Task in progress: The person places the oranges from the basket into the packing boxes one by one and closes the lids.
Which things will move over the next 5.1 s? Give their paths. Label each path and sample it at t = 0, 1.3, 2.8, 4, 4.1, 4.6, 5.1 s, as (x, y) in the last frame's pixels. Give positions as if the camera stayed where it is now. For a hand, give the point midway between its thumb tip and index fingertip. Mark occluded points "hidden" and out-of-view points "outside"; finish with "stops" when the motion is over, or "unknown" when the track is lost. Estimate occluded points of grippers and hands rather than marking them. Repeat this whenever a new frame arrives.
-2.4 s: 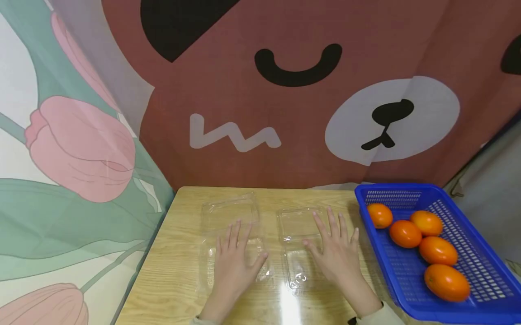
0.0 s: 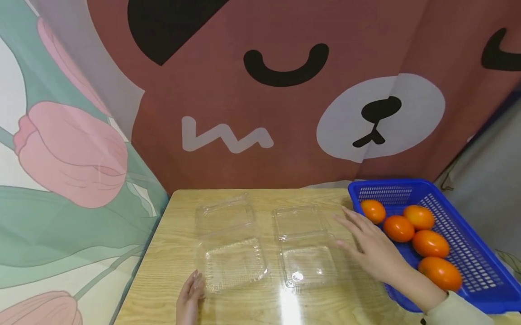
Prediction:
orange: (440, 274) (440, 274) (437, 277) (427, 271) (425, 270) (414, 258) (388, 246)
right hand: (336, 229) (402, 256) (431, 276) (420, 272) (419, 271) (411, 263) (388, 250)

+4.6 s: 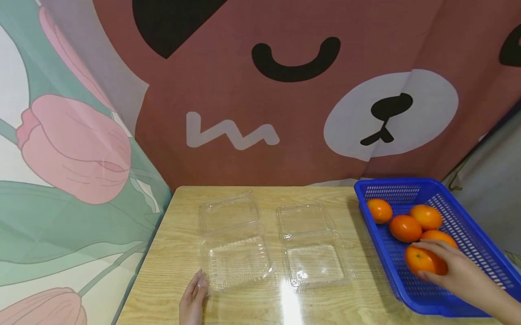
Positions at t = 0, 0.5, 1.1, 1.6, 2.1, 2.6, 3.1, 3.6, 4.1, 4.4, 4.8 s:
orange: (425, 260) (401, 248) (354, 244) (314, 246) (290, 249) (268, 249) (243, 253) (222, 255) (219, 258) stops
right hand: (419, 264) (397, 251) (351, 244) (312, 246) (287, 249) (264, 250) (238, 251) (216, 253) (214, 258) (214, 261) (213, 263)

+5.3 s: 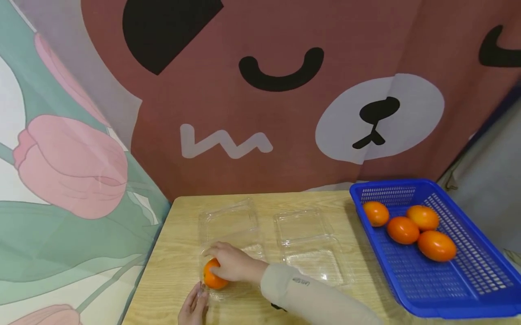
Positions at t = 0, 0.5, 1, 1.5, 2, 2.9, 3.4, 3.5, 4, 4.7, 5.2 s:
right hand: (208, 264) (212, 263) (234, 261) (263, 256) (298, 242) (359, 206) (388, 206) (390, 207) (406, 215) (398, 223) (399, 226)

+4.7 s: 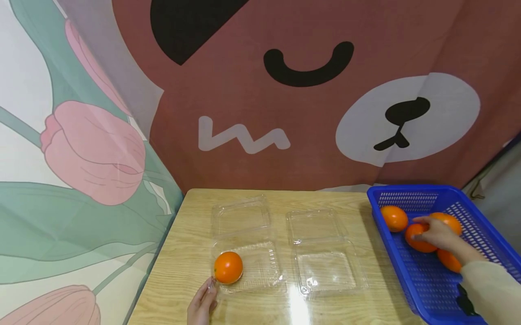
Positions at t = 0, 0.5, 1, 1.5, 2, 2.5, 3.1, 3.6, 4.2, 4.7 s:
orange: (421, 237) (422, 237) (420, 231) (420, 223) (400, 220) (365, 222) (322, 222) (291, 229) (265, 245) (257, 261)
right hand: (417, 230) (419, 233) (421, 225) (420, 217) (399, 215) (366, 216) (320, 219) (287, 226) (261, 245) (253, 261)

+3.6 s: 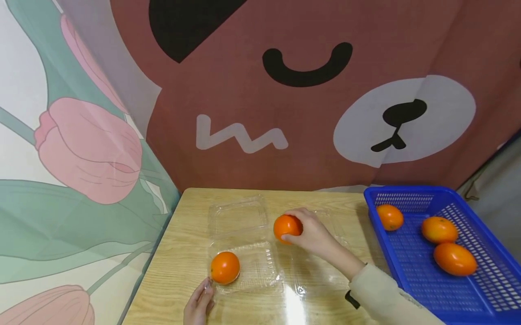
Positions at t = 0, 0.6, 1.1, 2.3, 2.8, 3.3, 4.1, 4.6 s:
orange: (288, 229) (262, 245) (255, 261) (252, 263) (249, 251) stops
right hand: (285, 226) (258, 244) (250, 261) (249, 261) (266, 245) (301, 234) (356, 222) (388, 220)

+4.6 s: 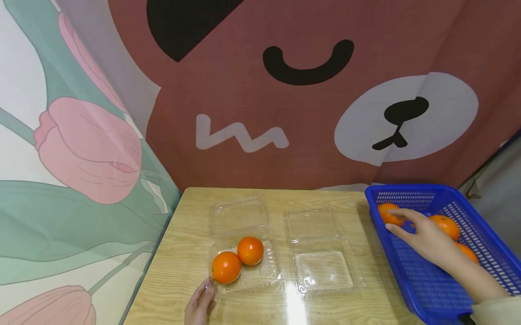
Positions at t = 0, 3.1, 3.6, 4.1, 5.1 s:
orange: (463, 255) hidden hidden (433, 238) (362, 233)

